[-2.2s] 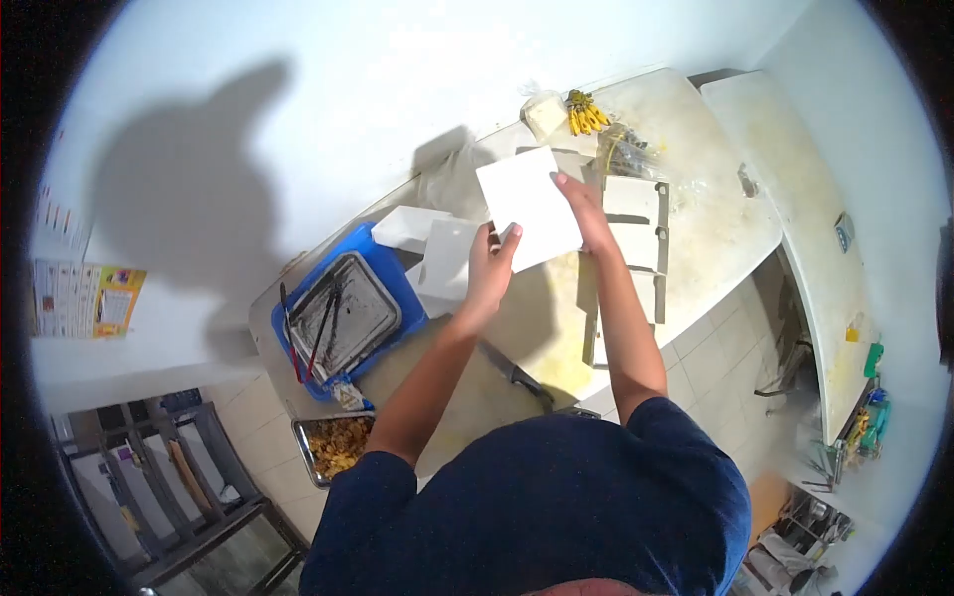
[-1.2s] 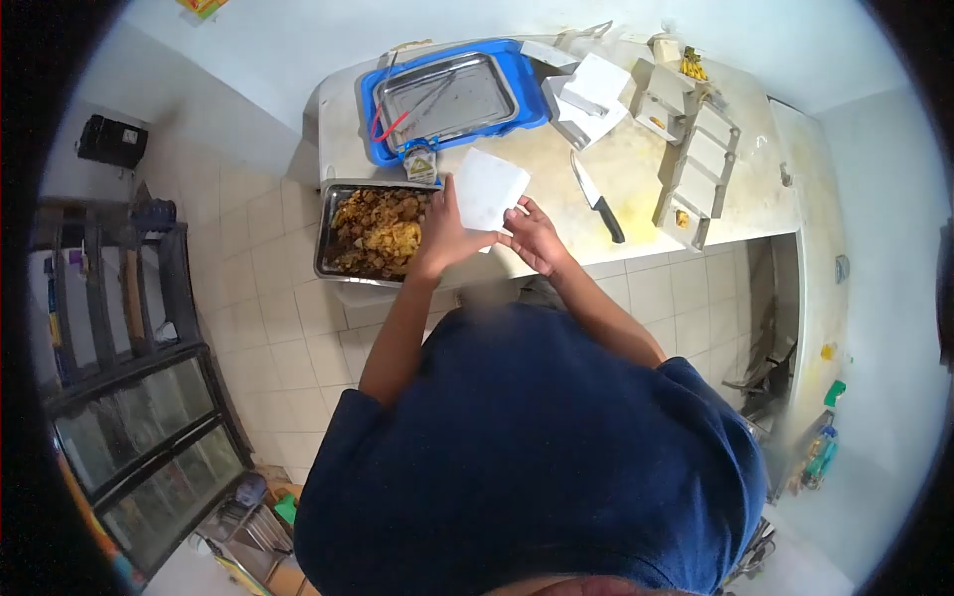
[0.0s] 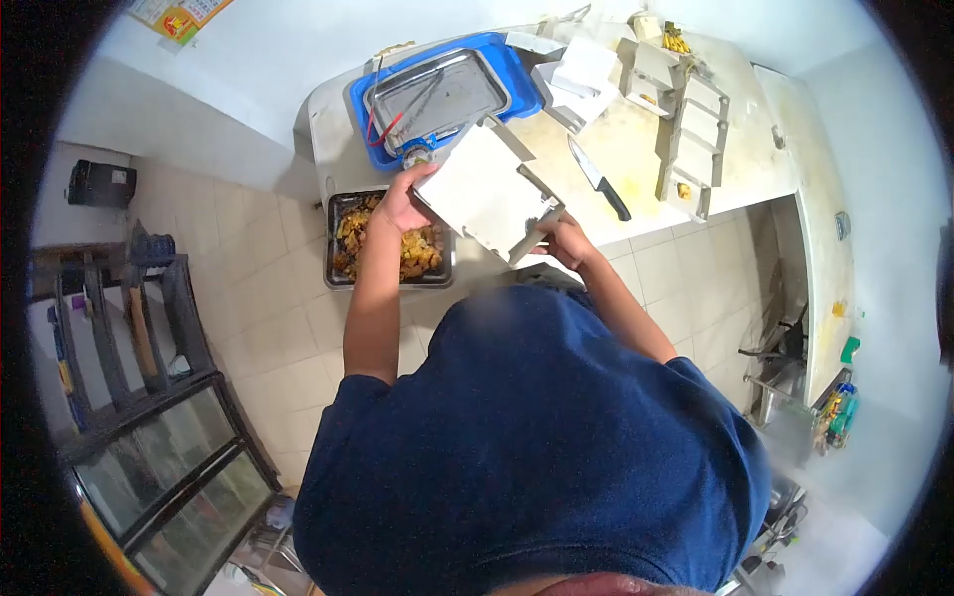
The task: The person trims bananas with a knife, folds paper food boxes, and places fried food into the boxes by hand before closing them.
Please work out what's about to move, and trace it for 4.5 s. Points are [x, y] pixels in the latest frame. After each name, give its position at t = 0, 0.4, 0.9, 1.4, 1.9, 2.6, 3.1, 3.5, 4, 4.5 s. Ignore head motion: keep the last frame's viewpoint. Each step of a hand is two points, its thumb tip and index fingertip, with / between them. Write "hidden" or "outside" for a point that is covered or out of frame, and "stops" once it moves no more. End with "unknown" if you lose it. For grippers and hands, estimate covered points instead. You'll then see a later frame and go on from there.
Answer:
white paper food box: [489, 194] [488, 176] [439, 179] [382, 278] [376, 308] [373, 306] [373, 286] [382, 267] [486, 168] [634, 129]
small piece of fried food: hidden hidden hidden hidden hidden [435, 238] [395, 287] [405, 270] [508, 180] [639, 149]
left hand: [432, 164]/[460, 172] [412, 149]/[448, 144] [412, 211]/[420, 198] [361, 305]/[372, 303] [356, 332]/[365, 330] [351, 329]/[363, 322] [356, 312]/[364, 309] [360, 292]/[371, 290] [448, 175]/[460, 184] [627, 136]/[592, 125]
right hand: [539, 225]/[535, 213] [546, 208]/[538, 197] [499, 200]/[488, 190] [450, 262]/[448, 251] [444, 248]/[445, 239] [432, 244]/[435, 239] [399, 281]/[399, 276] [426, 250]/[439, 241] [546, 209]/[540, 214] [646, 177]/[639, 194]

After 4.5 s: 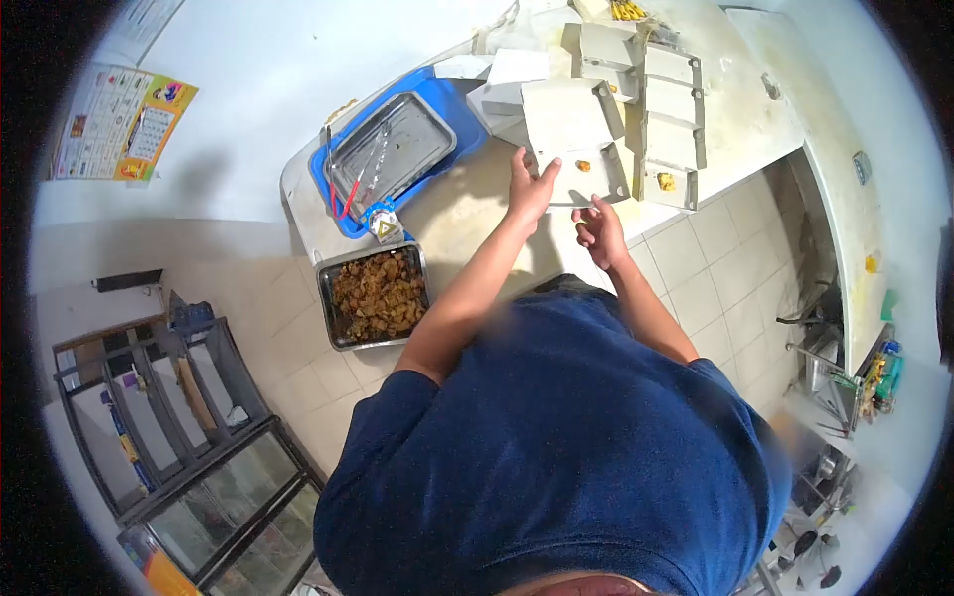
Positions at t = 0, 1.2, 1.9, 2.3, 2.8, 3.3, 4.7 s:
white paper food box: [574, 143] [606, 97] stops
white paper food box: [514, 74] [519, 90] [524, 104] [498, 177] [448, 269] [403, 287] [444, 262]
small piece of fried food: [583, 165] [612, 112] stops
left hand: [558, 161]/[524, 154] [513, 99]/[525, 120] [516, 131]/[525, 144] [494, 213]/[494, 215] [395, 271]/[441, 244] [373, 296]/[407, 265] [398, 282]/[461, 257]
right hand: [595, 197]/[591, 218] [611, 126]/[603, 134] [606, 130]/[596, 140] [541, 178]/[538, 172] [452, 247]/[454, 244] [438, 325]/[414, 250] [469, 301]/[433, 247]

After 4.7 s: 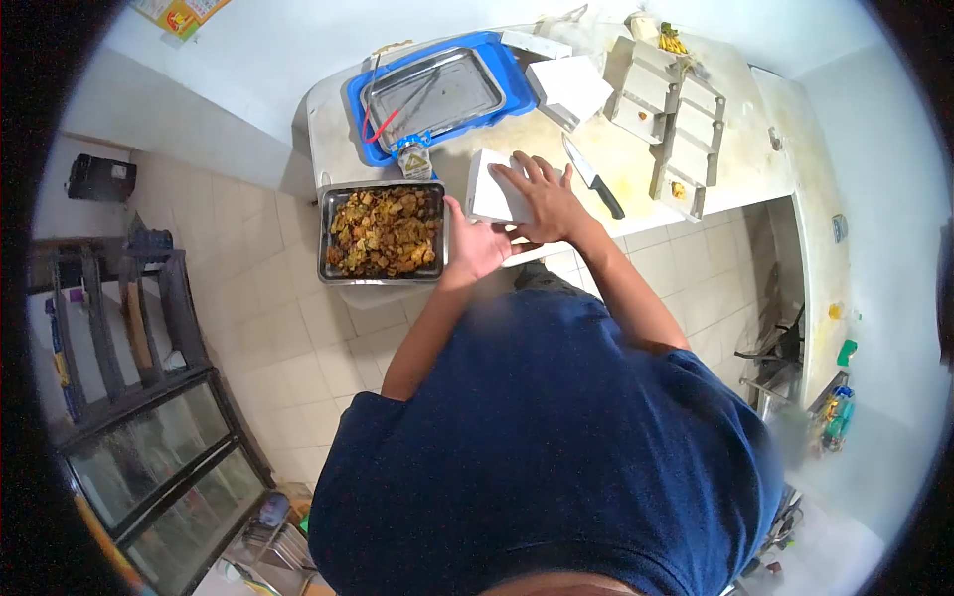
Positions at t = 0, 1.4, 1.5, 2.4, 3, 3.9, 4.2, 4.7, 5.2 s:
white paper food box: [501, 188] [515, 196] [514, 196] [514, 169] [505, 165] [523, 191] [527, 181] [512, 178] [517, 161]
left hand: [445, 197]/[512, 191] [478, 191]/[513, 188] [477, 192]/[510, 187] [505, 202]/[512, 181] [513, 205]/[507, 177] [509, 228]/[515, 210] [504, 217]/[519, 216] [490, 229]/[505, 220] [501, 212]/[515, 207]
right hand: [515, 233]/[498, 167] [532, 236]/[508, 178] [531, 237]/[507, 178] [525, 206]/[515, 146] [520, 200]/[498, 142] [533, 164]/[516, 157] [540, 139]/[524, 137] [547, 110]/[546, 115] [579, 180]/[568, 194]

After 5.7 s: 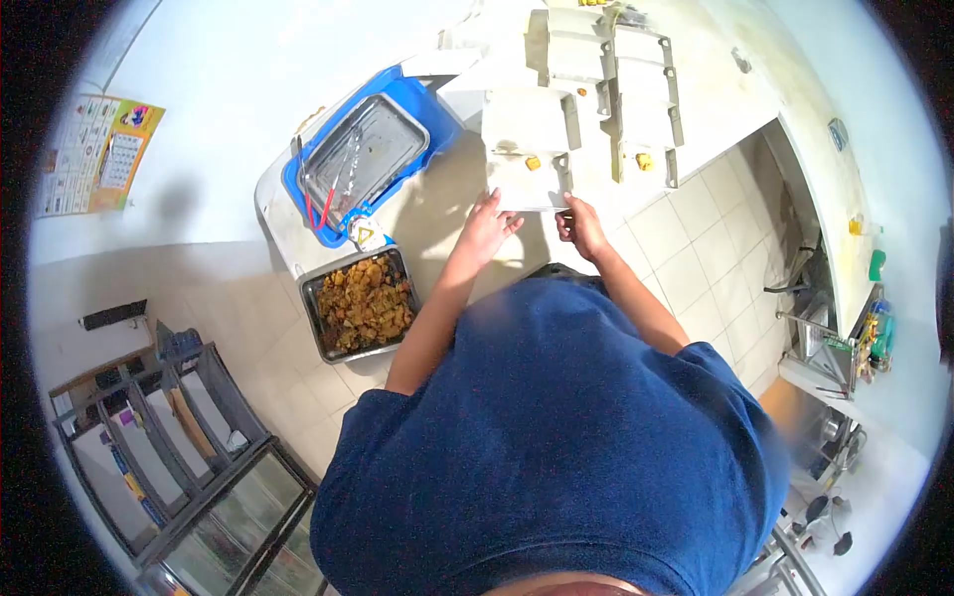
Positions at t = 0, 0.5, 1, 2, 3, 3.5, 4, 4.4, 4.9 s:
white paper food box: [529, 149] [574, 121] stops
white paper food box: [474, 94] [474, 94] [484, 98] [449, 144] [447, 196] [520, 184] [581, 236] [625, 258] [637, 274]
black-handled kitchen knife: [546, 187] [546, 187] [546, 187] [515, 179] [480, 166] [460, 159] stops
left hand: [494, 194]/[503, 191] [479, 180]/[483, 183] [464, 123]/[471, 137] [423, 190]/[428, 192] [441, 240]/[442, 239] [507, 224]/[501, 218] [526, 201]/[569, 225] [577, 197]/[626, 224] [621, 217]/[652, 252]
right hand: [567, 195]/[563, 209] [608, 157]/[606, 171] [611, 154]/[599, 167] [533, 199]/[529, 179] [495, 168]/[489, 177] [523, 202]/[530, 198] [605, 237]/[599, 221] [623, 278]/[660, 232] [641, 314]/[666, 248]

